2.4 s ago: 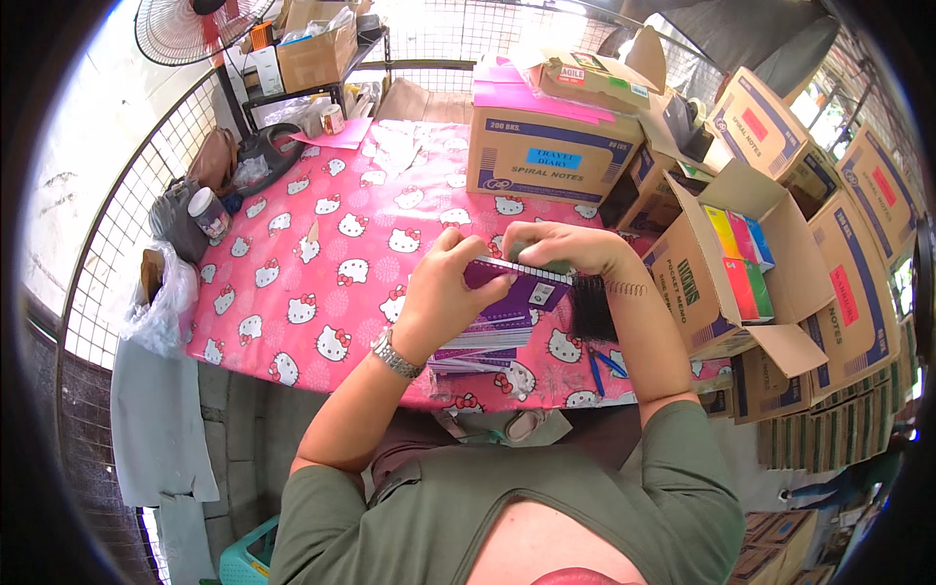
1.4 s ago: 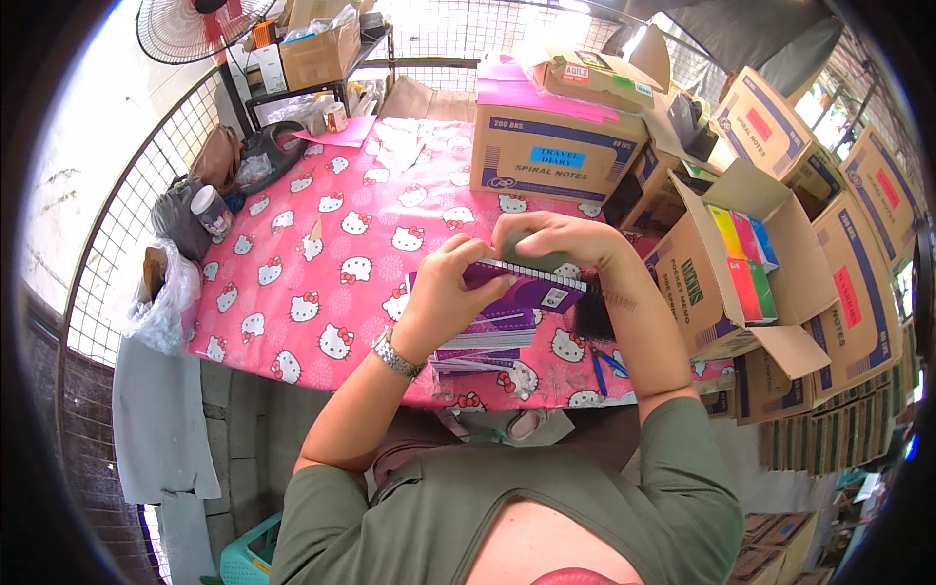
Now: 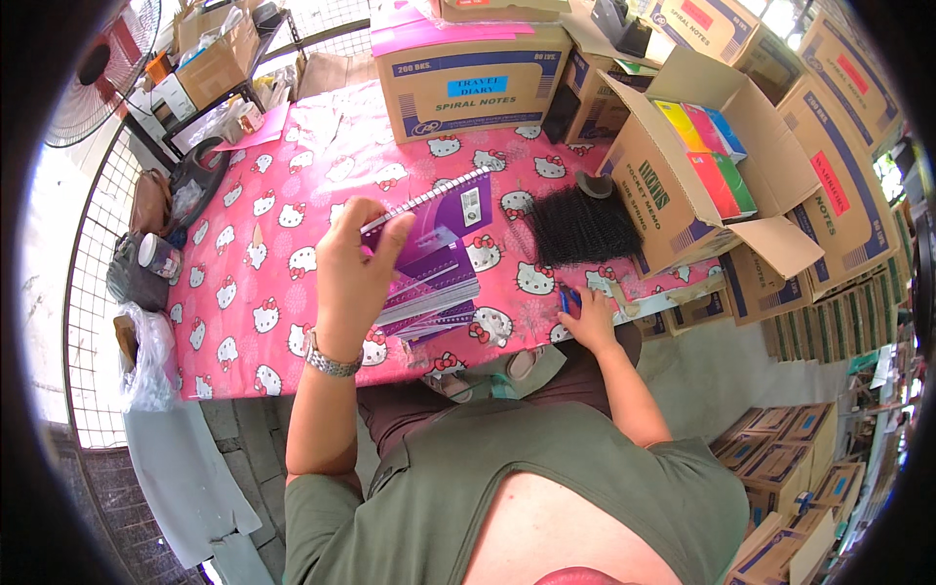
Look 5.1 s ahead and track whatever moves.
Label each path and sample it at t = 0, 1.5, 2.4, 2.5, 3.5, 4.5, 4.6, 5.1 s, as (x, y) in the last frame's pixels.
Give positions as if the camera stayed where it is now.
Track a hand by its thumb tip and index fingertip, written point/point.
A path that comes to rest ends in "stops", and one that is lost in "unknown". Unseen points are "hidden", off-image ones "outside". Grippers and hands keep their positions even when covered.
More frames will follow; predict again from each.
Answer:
purple notebook: (434, 218) (435, 213) (421, 198) (422, 198) (314, 339) stops
purple notebook: (421, 263) (421, 263) (421, 263) (421, 263) (392, 252) stops
blue-handled pliers: (567, 298) (425, 255) (433, 279) (429, 280) (519, 315) stops
left hand: (399, 219)/(388, 218) (397, 228)/(385, 221) (378, 244)/(375, 224) (378, 244)/(373, 224) (435, 307)/(423, 274) (462, 244)/(438, 232) (462, 247)/(441, 241) (479, 254)/(450, 230)
right hand: (563, 314)/(579, 286) (450, 304)/(442, 232) (469, 289)/(432, 263) (471, 280)/(429, 269) (504, 228)/(503, 216) (516, 212)/(513, 191) (516, 210)/(512, 192) (544, 164)/(528, 167)

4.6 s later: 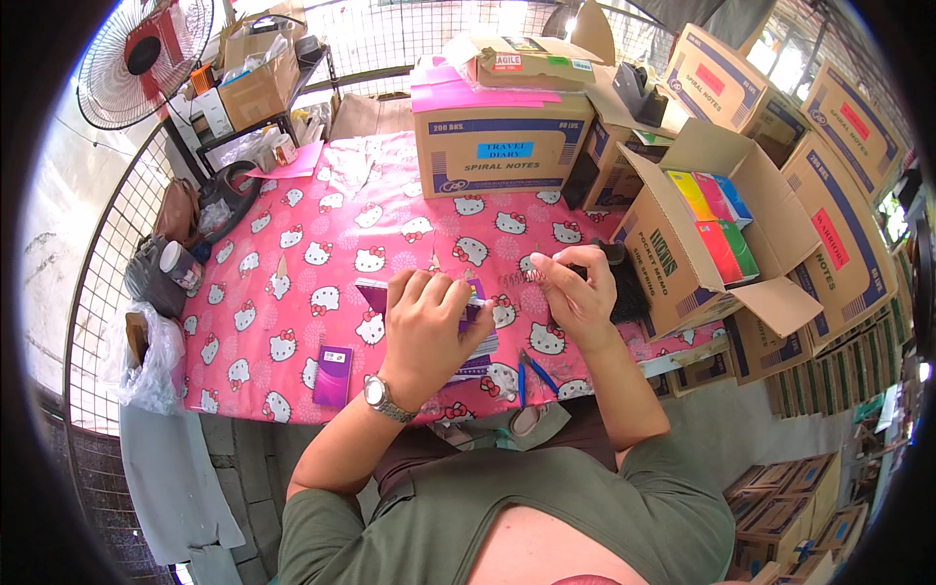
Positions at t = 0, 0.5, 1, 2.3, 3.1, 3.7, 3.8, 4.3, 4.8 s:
purple notebook: (421, 300) (424, 300) (420, 300) (427, 303) (438, 289) (442, 300) (440, 305) (436, 307) (451, 304)
olive green rubber pad: (611, 253) (611, 253) (611, 253) (611, 253) (600, 249) (511, 279) (527, 277) (506, 273) (493, 249)
black spiral wire coil: (535, 276) (543, 275) (514, 272) (523, 282) (533, 309) (536, 311) (540, 315) (514, 306) (513, 280)
left hand: (486, 303)/(467, 296) (501, 311)/(476, 287) (504, 306)/(484, 274) (471, 290)/(478, 273) (480, 305)/(478, 291) (481, 312)/(453, 282) (478, 312)/(450, 283) (446, 299)/(441, 270) (453, 296)/(430, 278)
right hand: (536, 273)/(534, 257) (563, 233)/(549, 234) (543, 231)/(528, 235) (512, 289)/(501, 275) (590, 250)/(605, 248) (529, 277)/(523, 275) (564, 267)/(539, 265) (523, 287)/(482, 274) (511, 253)/(468, 260)

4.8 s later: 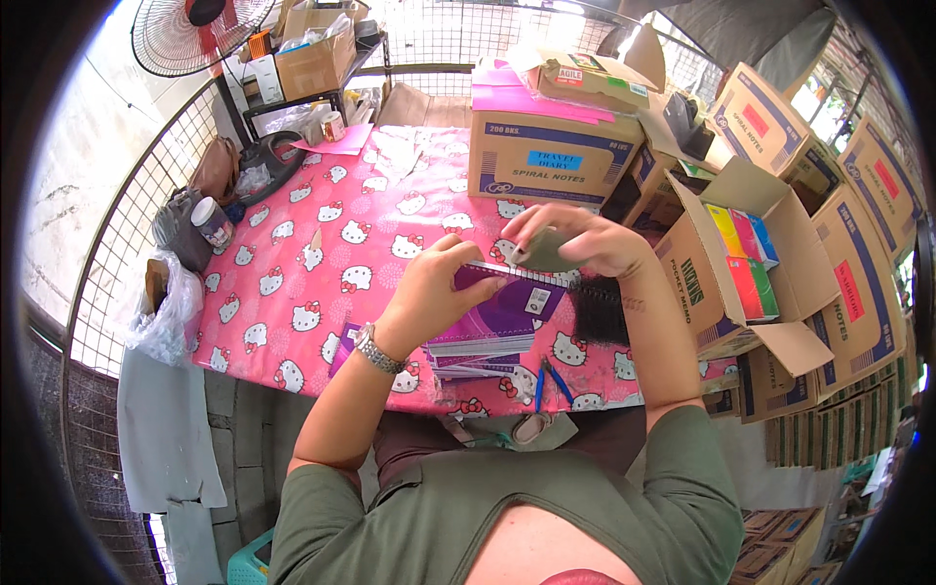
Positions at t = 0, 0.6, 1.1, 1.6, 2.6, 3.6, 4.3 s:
purple notebook: (506, 294) (515, 296) (514, 281) (509, 272) (501, 261) (495, 254) (354, 351)
blue-handled pliers: (547, 379) (547, 379) (547, 379) (543, 376) (497, 298) (489, 301) (530, 380)
olive green rubber pad: (546, 250) (543, 247) (622, 272) (652, 282) stops
black spiral wire coil: (560, 282) (553, 292) (523, 258) (516, 247) (508, 236) (497, 238) hidden
left hand: (498, 290)/(478, 269) (504, 288)/(489, 266) (490, 268)/(476, 262) (474, 265)/(464, 255) (468, 257)/(451, 263) (456, 268)/(457, 253) (364, 320)/(366, 305)
right hand: (566, 255)/(522, 256) (557, 240)/(515, 237) (583, 233)/(591, 214) (529, 386)/(552, 361) (499, 322)/(506, 268) (490, 324)/(490, 280) (525, 368)/(530, 349)

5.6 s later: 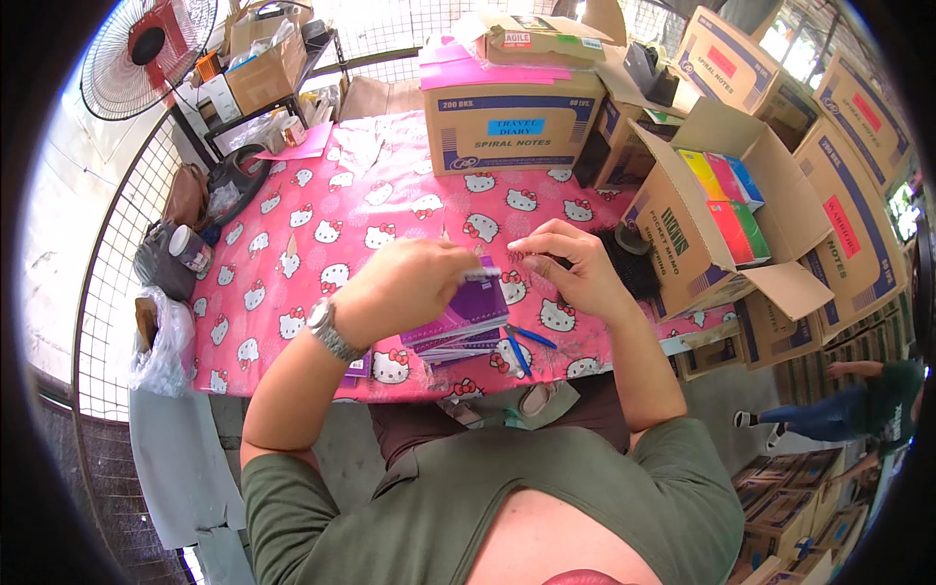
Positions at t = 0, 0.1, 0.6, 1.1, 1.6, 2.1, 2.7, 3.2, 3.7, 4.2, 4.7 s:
purple notebook: (442, 273) (445, 270) (445, 268) (457, 268) (457, 261) (448, 287) (447, 289) (449, 286) (451, 283) (453, 279) (449, 276)
olive green rubber pad: (630, 238) (630, 238) (630, 238) (630, 238) (624, 229) (513, 258) (525, 246) (526, 236) (507, 242) (600, 217) (611, 239)
black spiral wire coil: (537, 257) (539, 253) (541, 257) (533, 266) (544, 285) (556, 301) (550, 285) (548, 276) (538, 273) (552, 259) (494, 256)
left hand: (456, 284)/(469, 267) (451, 267)/(468, 251) (475, 270)/(482, 253) (495, 276)/(502, 255) (492, 289)/(487, 275) (474, 292)/(457, 260) (482, 288)/(465, 259) (486, 282)/(466, 252) (467, 274)/(456, 247) (481, 268)/(464, 245) (489, 266)/(475, 255)
right hand: (528, 262)/(515, 244) (528, 255)/(515, 239) (528, 254)/(512, 241) (534, 285)/(525, 240) (613, 221)/(630, 224) (531, 245)/(493, 247) (539, 229)/(495, 248) (534, 245)/(491, 242) (522, 223)/(486, 245) (578, 229)/(598, 205) (496, 266)/(500, 254)

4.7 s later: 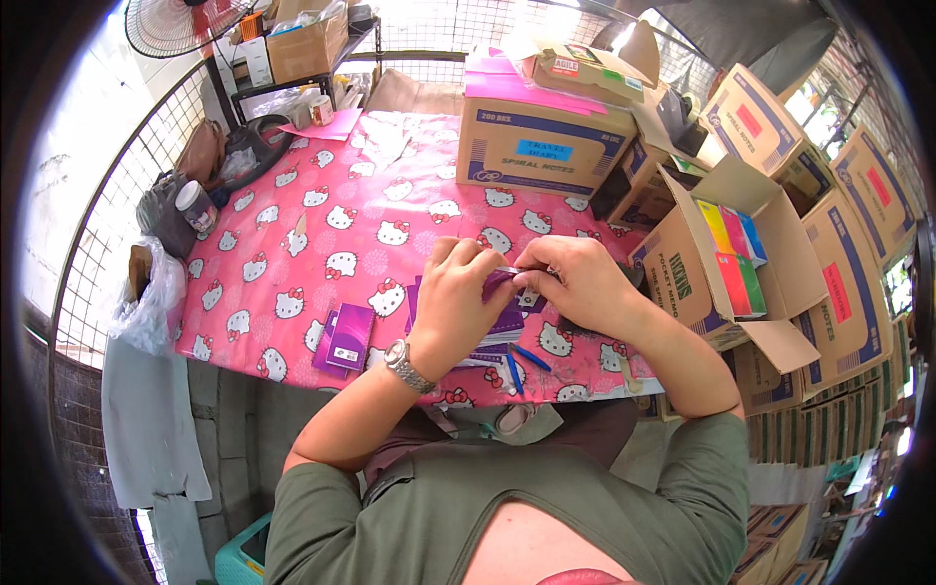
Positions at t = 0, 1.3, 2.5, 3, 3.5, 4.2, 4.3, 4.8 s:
purple notebook: (490, 284) (516, 294) (511, 299) (515, 300) (491, 269) (490, 258) (497, 272) (497, 250)
blue-handled pliers: (518, 360) (518, 360) (518, 360) (518, 360) (518, 360) (563, 306) (530, 304) (473, 290)
olive green rubber pad: (633, 273) (614, 270) (534, 261) (532, 254) (622, 275) (634, 279) stops
black spiral wire coil: (519, 272) (582, 298) (556, 294) (547, 292) (505, 245) (498, 233) (501, 249) (499, 233)
left hand: (512, 281)/(500, 268) (485, 298)/(492, 261) (504, 291)/(489, 269) (504, 290)/(487, 264) (468, 259)/(450, 263) (463, 260)/(447, 258) (466, 253)/(450, 255) (458, 269)/(447, 255)
right hand: (521, 282)/(526, 271) (601, 271)/(621, 266) (533, 251)/(506, 269) (529, 250)/(505, 255) (602, 284)/(628, 263) (556, 330)/(580, 291) (524, 338)/(544, 285) (485, 325)/(497, 271)

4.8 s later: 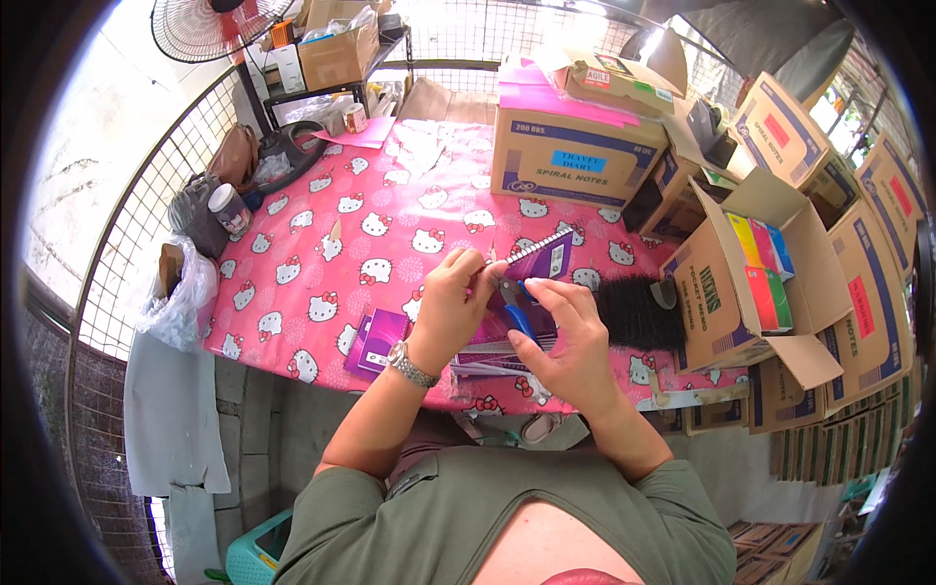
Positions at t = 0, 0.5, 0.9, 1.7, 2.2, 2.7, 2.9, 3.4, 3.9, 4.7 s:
purple notebook: (534, 263) (526, 250) (365, 322) (385, 338) stops
purple notebook: (494, 325) (494, 325) (494, 325) (513, 306) (523, 276) (532, 282) (530, 287) (540, 284) (533, 281) (536, 305)
blue-handled pliers: (513, 303) (519, 331) (568, 340) (564, 358) stops
olive green rubber pad: (664, 292) (664, 292) (664, 292) (664, 292) (664, 292) (664, 292) (664, 292) (664, 292) (662, 287) (584, 294)
black spiral wire coil: hidden hidden hidden hidden (591, 293) (601, 296) (594, 302) (596, 305) (600, 325) (614, 333)
left hand: (494, 280)/(483, 266) (481, 283)/(482, 266) (346, 327)/(343, 330) (516, 347)/(531, 330) (524, 300)/(549, 283) (556, 295)/(557, 284) (555, 295)/(558, 285) (559, 302)/(570, 281) (554, 305)/(550, 283) (544, 317)/(532, 284)
right hand: (520, 336)/(534, 284) (518, 352)/(513, 311) (556, 349)/(566, 332) (617, 297)/(612, 278) (579, 298)/(575, 283) (587, 300)/(589, 284) (587, 301)/(588, 288) (591, 307)/(597, 288) (643, 294)/(658, 282) (602, 303)/(561, 289)

